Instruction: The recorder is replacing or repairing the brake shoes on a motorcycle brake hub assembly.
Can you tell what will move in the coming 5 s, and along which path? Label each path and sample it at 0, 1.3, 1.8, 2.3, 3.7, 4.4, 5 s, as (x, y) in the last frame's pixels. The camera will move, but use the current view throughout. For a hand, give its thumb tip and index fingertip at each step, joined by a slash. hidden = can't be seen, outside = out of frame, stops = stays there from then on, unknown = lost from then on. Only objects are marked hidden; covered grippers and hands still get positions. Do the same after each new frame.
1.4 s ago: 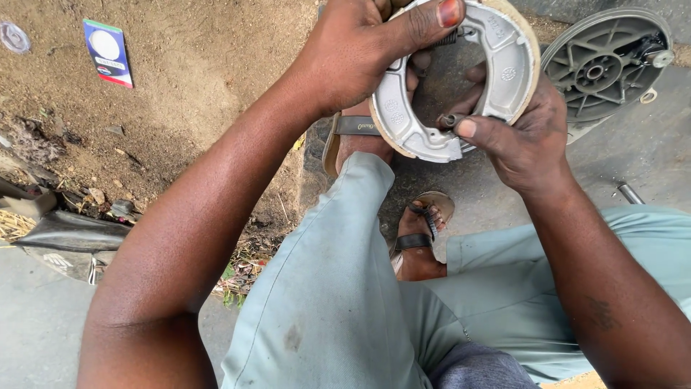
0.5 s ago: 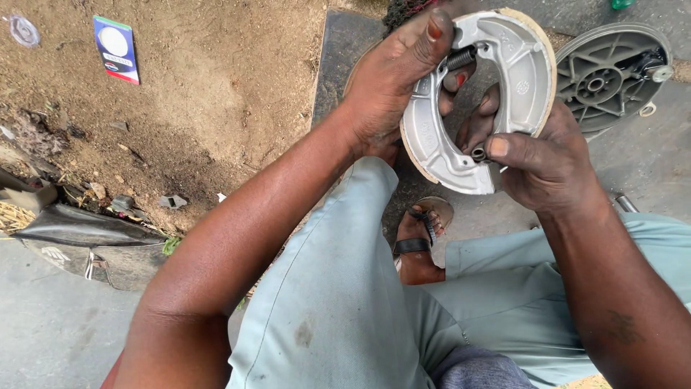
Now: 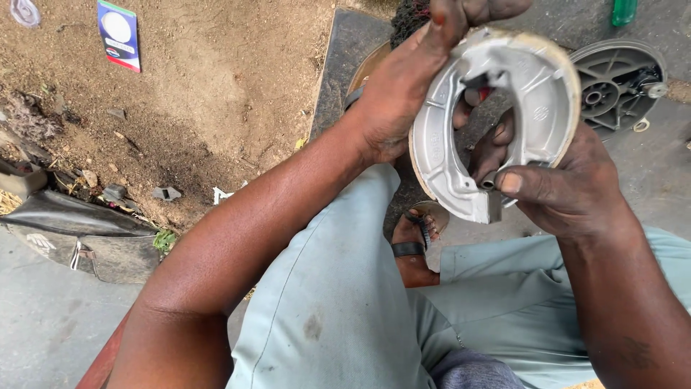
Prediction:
pair of silver brake shoes with springs: (493, 124) (500, 99) (488, 109) (492, 94) (476, 96) (500, 98) (486, 111)
left hand: (450, 32)/(498, 23) (480, 11)/(476, 47) (476, 74)/(477, 21) (476, 78)/(470, 5) (462, 66)/(447, 8) (487, 72)/(495, 46) (478, 54)/(481, 86)
right hand: (504, 180)/(500, 137) (504, 149)/(511, 124) (490, 147)/(492, 116) (509, 130)/(516, 105) (476, 136)/(461, 122) (505, 155)/(510, 93) (482, 164)/(490, 118)

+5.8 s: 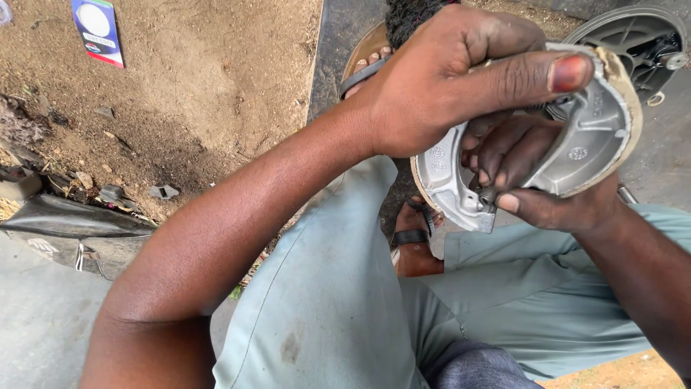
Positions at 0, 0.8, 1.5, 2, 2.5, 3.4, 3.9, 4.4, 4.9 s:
pair of silver brake shoes with springs: (526, 135) (503, 102) (467, 32) (451, 95) (447, 89) (454, 90) (470, 118) (525, 12) (479, 72)
left hand: (571, 72)/(518, 110) (562, 41)/(503, 86) (420, 8)/(436, 26) (487, 56)/(470, 47) (447, 58)/(440, 39) (458, 59)/(458, 18) (480, 99)/(468, 59) (461, 31)/(455, 40) (521, 23)/(505, 3)
right hand: (504, 203)/(509, 187) (485, 145)/(482, 112) (524, 56)/(506, 36) (495, 91)/(486, 41) (506, 61)/(496, 47) (503, 57)/(490, 52) (481, 91)/(482, 61) (624, 17)/outside (527, 44)/(515, 21)

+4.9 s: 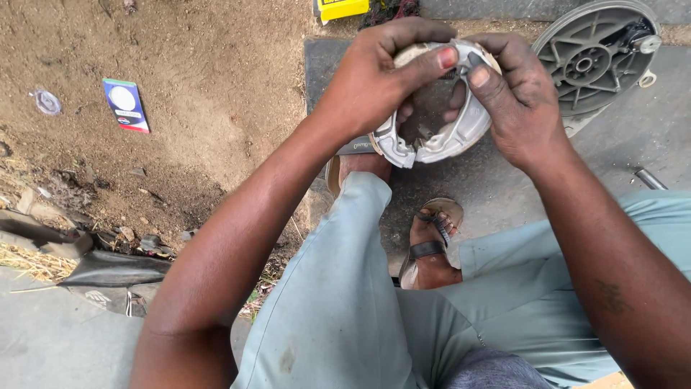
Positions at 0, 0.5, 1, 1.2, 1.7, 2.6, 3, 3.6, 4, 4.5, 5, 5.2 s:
pair of silver brake shoes with springs: (435, 103) (433, 92) (437, 74) (444, 94) (451, 138) (459, 150) (458, 148) (433, 109) (447, 93) (534, 43) outside outside
left hand: (454, 62)/(445, 42) (444, 43)/(431, 28) (423, 19)/(426, 25) (424, 25)/(437, 48) (465, 109)/(478, 94) (479, 129)/(497, 108) (470, 131)/(485, 106) (471, 87)/(448, 58) (439, 25)/(442, 56) (432, 11)/(497, 24) outside outside
right hand: (471, 74)/(462, 53) (450, 100)/(459, 64) (443, 107)/(452, 80) (466, 131)/(457, 103) (455, 177)/(431, 137) (451, 182)/(441, 156) (448, 175)/(440, 154) (455, 138)/(436, 94) (489, 119)/(457, 83) (636, 35)/(582, 27) outside outside

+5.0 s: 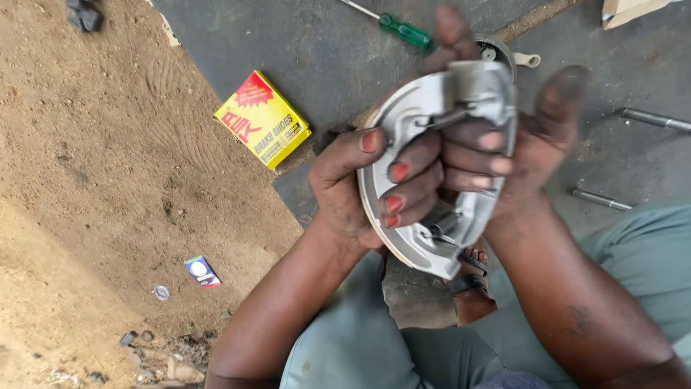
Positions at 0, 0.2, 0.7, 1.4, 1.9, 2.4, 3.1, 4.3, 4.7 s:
pair of silver brake shoes with springs: (437, 168) (510, 105) (486, 89) (371, 94) (324, 161) (311, 175) (298, 192) (342, 169) (403, 134)
left hand: (365, 133)/(440, 75) (452, 70)/(475, 25) (483, 60)/(475, 60) (374, 51)/(381, 54) (280, 127)/(307, 120) (256, 157)/(287, 150) (251, 161)/(290, 158) (289, 138)/(326, 148) (315, 108)/(376, 103)
right hand: (582, 61)/(437, 35) (645, 46)/(535, 27) (529, 68)/(505, 62) (392, 132)/(383, 100) (337, 141)/(332, 123) (351, 186)/(338, 167) (315, 224)/(294, 179) (360, 192)/(348, 161) (481, 92)/(415, 88)

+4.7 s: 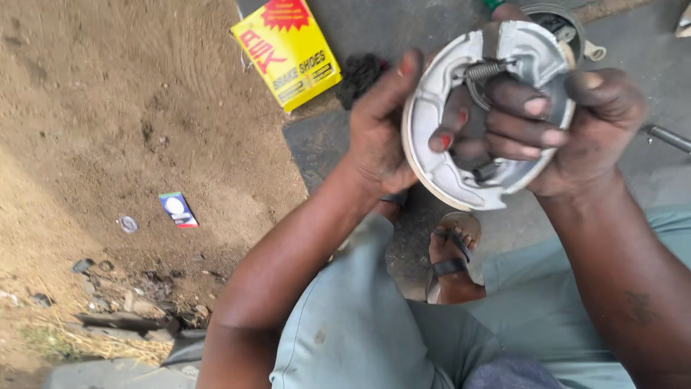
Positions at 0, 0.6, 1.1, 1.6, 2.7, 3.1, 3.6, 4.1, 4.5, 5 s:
pair of silver brake shoes with springs: (488, 113) (566, 92) (607, 83) (562, 76) (550, 76) (546, 80) (540, 87) (532, 88) (533, 86) (539, 85)
round grey brake backing plate with lever: (545, 38) (545, 38) (545, 38) (545, 38) (545, 38) (545, 38) (545, 38) (531, 79) (534, 79) (537, 75)
left hand: (399, 59)/(467, 71) (585, 54)/(562, 14) (622, 49)/(624, 32) (577, 36)/(560, 17) (561, 56)/(551, 27) (565, 52)/(554, 39) (565, 54)/(550, 38) (565, 53)/(548, 38) (564, 46)/(546, 34) (566, 51)/(548, 33)
right hand: (598, 86)/(512, 63) (612, 89)/(586, 51) (681, 73)/(637, 48) (591, 77)/(608, 39) (560, 87)/(576, 63) (552, 76)/(586, 53) (544, 82)/(587, 79) (553, 96)/(559, 95) (563, 81)/(547, 89) (571, 73)/(553, 83)

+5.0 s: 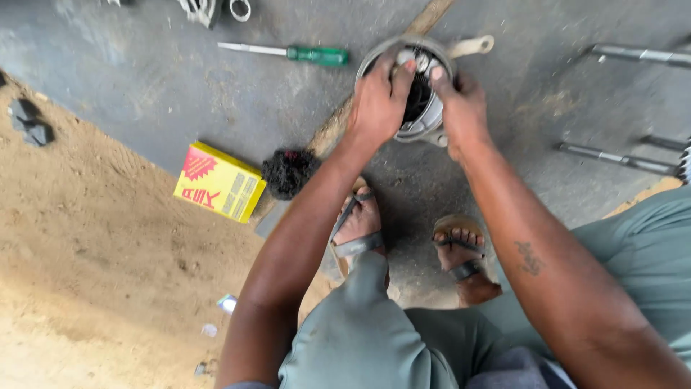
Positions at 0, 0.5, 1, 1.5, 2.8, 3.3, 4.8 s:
pair of silver brake shoes with springs: (416, 94) (410, 99) (312, 184) (329, 264) (274, 277) (307, 267) (297, 225)
round grey brake backing plate with lever: (408, 88) (397, 93) (290, 200) (281, 308) (218, 329) (263, 317) (266, 271)
left hand: (409, 65)/(395, 49) (403, 111)/(381, 97) (294, 212)/(278, 195) (217, 320)/(283, 252) (242, 301)/(280, 254) (218, 281)/(281, 246) (262, 249)/(276, 232)
right hand: (433, 72)/(438, 74) (431, 88)/(447, 90) (335, 152)/(329, 125) (318, 228)/(317, 196) (289, 339)/(282, 312) (310, 238)/(314, 194) (322, 244)/(328, 211)

